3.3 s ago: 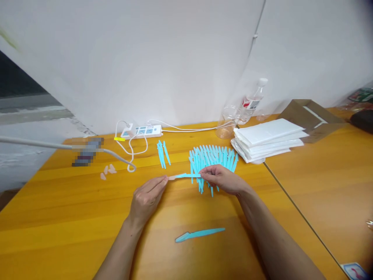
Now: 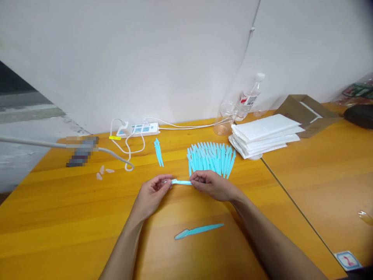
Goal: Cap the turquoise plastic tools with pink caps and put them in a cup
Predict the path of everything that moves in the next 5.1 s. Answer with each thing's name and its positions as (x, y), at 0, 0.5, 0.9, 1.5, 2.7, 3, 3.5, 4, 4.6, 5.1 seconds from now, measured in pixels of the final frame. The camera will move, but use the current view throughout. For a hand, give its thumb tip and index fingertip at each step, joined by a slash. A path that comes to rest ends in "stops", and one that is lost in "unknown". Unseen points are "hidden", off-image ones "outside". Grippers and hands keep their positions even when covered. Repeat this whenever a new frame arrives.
turquoise plastic tool: (185, 183) (206, 162) hidden hidden hidden hidden hidden hidden hidden hidden
turquoise plastic tool: (160, 152) (160, 152) (160, 152) (161, 151) (189, 172) (188, 173) (185, 176) (212, 163) hidden hidden
pale pink cap: (110, 170) (110, 170) (115, 170) (124, 171) (170, 177) (171, 177) (174, 176) hidden hidden hidden
pale pink cap: (99, 177) (99, 177) (99, 177) (99, 177) (99, 177) (99, 177) (99, 177) (99, 177) (120, 179) (139, 181)
left hand: (172, 182)/(172, 178) (153, 175)/(149, 167) (115, 175)/(114, 172) (126, 175)/(126, 173) (167, 178)/(168, 177) (168, 179)/(168, 177) (172, 178)/(172, 177) (164, 175)/(163, 169) (105, 178)/(98, 178) unknown
right hand: (191, 184)/(192, 188) (209, 166)/(211, 168) (177, 158)/(182, 157) (170, 156)/(169, 156) (201, 171)/(198, 175) (200, 171)/(198, 176) (192, 176)/(192, 181) (213, 162)/(215, 166) (159, 154)/(165, 152) (168, 155)/(170, 153)

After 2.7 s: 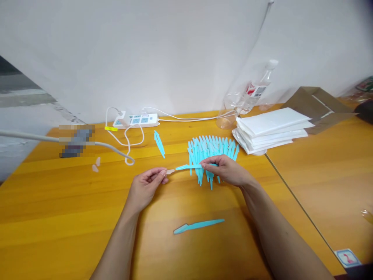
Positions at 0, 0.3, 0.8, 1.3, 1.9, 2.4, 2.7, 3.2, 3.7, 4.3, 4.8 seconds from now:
turquoise plastic tool: (189, 166) (189, 167) (185, 171) (214, 157) hidden hidden hidden hidden hidden hidden hidden
turquoise plastic tool: (160, 145) (160, 145) (160, 145) (160, 145) (160, 145) (166, 143) (180, 162) (175, 171) (174, 172) (208, 153) hidden
pale pink cap: (95, 168) (95, 168) (95, 168) (95, 168) (117, 171) (137, 174) (150, 176) (161, 167) (164, 171) hidden hidden
left hand: (166, 173)/(167, 171) (167, 173)/(168, 171) (171, 172)/(171, 171) (163, 169)/(162, 162) (101, 170)/(94, 170) unknown
right hand: (202, 166)/(199, 169) (202, 166)/(199, 170) (193, 171)/(192, 176) (215, 156)/(217, 161) (158, 147)/(164, 145) (168, 148)/(169, 146) (187, 161)/(184, 165) (191, 174)/(181, 171) (192, 176)/(181, 172) (209, 160)/(204, 151) (187, 154)/(190, 148)

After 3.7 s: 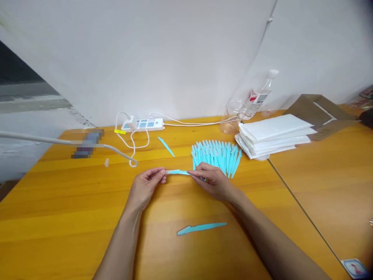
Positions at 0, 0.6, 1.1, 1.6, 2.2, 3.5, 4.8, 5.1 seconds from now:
turquoise plastic tool: (181, 173) (212, 156) hidden hidden hidden hidden hidden hidden
turquoise plastic tool: (167, 147) (167, 147) (167, 147) (167, 150) (167, 153) (186, 169) (186, 172) (185, 174)
pale pink cap: (107, 163) (107, 163) (107, 162) (125, 164) (153, 168) (168, 170) (168, 173) (173, 175)
left hand: (165, 172)/(164, 170) (156, 167)/(152, 159) (111, 165)/(105, 167) (136, 165)/(135, 164) (150, 167)/(149, 166) (165, 171)/(162, 171) (164, 171)/(162, 178) (170, 172)/(168, 180)
right hand: (196, 178)/(185, 174) (212, 163)/(208, 155) (191, 157)/(194, 152) unknown

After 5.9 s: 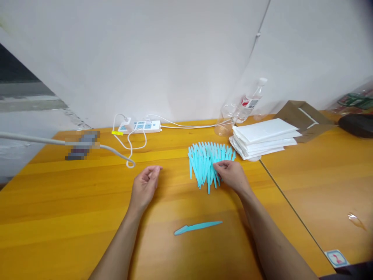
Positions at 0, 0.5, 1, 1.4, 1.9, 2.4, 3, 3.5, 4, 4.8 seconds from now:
capped turquoise plastic tool: (198, 226) (200, 226) (204, 191) (195, 162) hidden hidden hidden hidden hidden hidden
clear plastic cup: (224, 123) (224, 123) (224, 123) (227, 119) (160, 174) (159, 167) stops
capped turquoise plastic tool: hidden hidden hidden hidden hidden hidden (185, 180) (138, 169) hidden hidden
capped turquoise plastic tool: hidden hidden hidden hidden hidden hidden (202, 165) (203, 167) (157, 159) hidden
capped turquoise plastic tool: hidden hidden hidden hidden hidden hidden hidden (190, 166) (190, 166) (183, 161)
left hand: (159, 168)/(162, 169) (198, 231)/(198, 217) (196, 185)/(198, 187) (194, 163)/(200, 162) (169, 184)/(154, 166) (191, 194)/(188, 191) (176, 194)/(178, 193) (125, 171)/(124, 167) (158, 171)/(136, 147) (163, 178)/(149, 158)
right hand: (215, 164)/(216, 169) (218, 165)/(220, 168) (234, 139)/(239, 134) (223, 117)/(242, 102) (199, 195)/(203, 175) (204, 183)/(203, 179) (208, 171)/(208, 175) (212, 171)/(210, 175) (160, 150)/(161, 146) (188, 157)/(188, 160)

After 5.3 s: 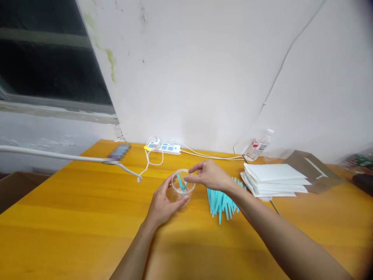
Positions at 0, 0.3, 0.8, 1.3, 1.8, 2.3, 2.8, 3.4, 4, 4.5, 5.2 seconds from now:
capped turquoise plastic tool: hidden hidden (212, 197) (190, 173) hidden hidden hidden hidden hidden hidden hidden
capped turquoise plastic tool: hidden hidden hidden hidden (211, 207) (189, 173) hidden hidden hidden hidden hidden
capped turquoise plastic tool: hidden hidden hidden hidden hidden hidden (210, 203) (197, 160) hidden hidden hidden
capped turquoise plastic tool: hidden hidden hidden hidden hidden hidden hidden hidden hidden (208, 186) (205, 199)
right hand: (190, 176)/(191, 173) (219, 194)/(212, 193) (215, 198)/(217, 201) (192, 170)/(192, 170) (217, 207)/(216, 211) (192, 174)/(191, 172) (213, 205)/(214, 209) (194, 160)/(195, 159) (206, 182)/(203, 179) (209, 198)/(210, 200) (210, 197)/(210, 200)

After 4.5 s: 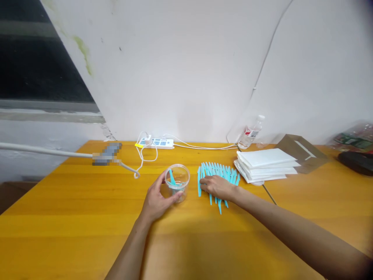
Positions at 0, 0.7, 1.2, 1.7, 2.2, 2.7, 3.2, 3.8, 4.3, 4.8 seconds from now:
capped turquoise plastic tool: (203, 177) (200, 189) (182, 182) hidden hidden hidden hidden hidden hidden hidden
capped turquoise plastic tool: (199, 181) (199, 181) (199, 181) (205, 159) (176, 178) hidden hidden hidden hidden hidden
capped turquoise plastic tool: hidden hidden hidden hidden hidden (209, 186) (182, 176) hidden hidden hidden
capped turquoise plastic tool: hidden hidden hidden hidden hidden hidden hidden (214, 167) (175, 168) hidden
right hand: (204, 189)/(205, 190) (204, 188)/(204, 190) (192, 169)/(189, 163) (204, 164)/(202, 163) (213, 180)/(206, 178) (213, 182)/(212, 185) (206, 175)/(200, 172) (214, 170)/(212, 172) (204, 173)/(204, 173) (174, 161)/(174, 160)

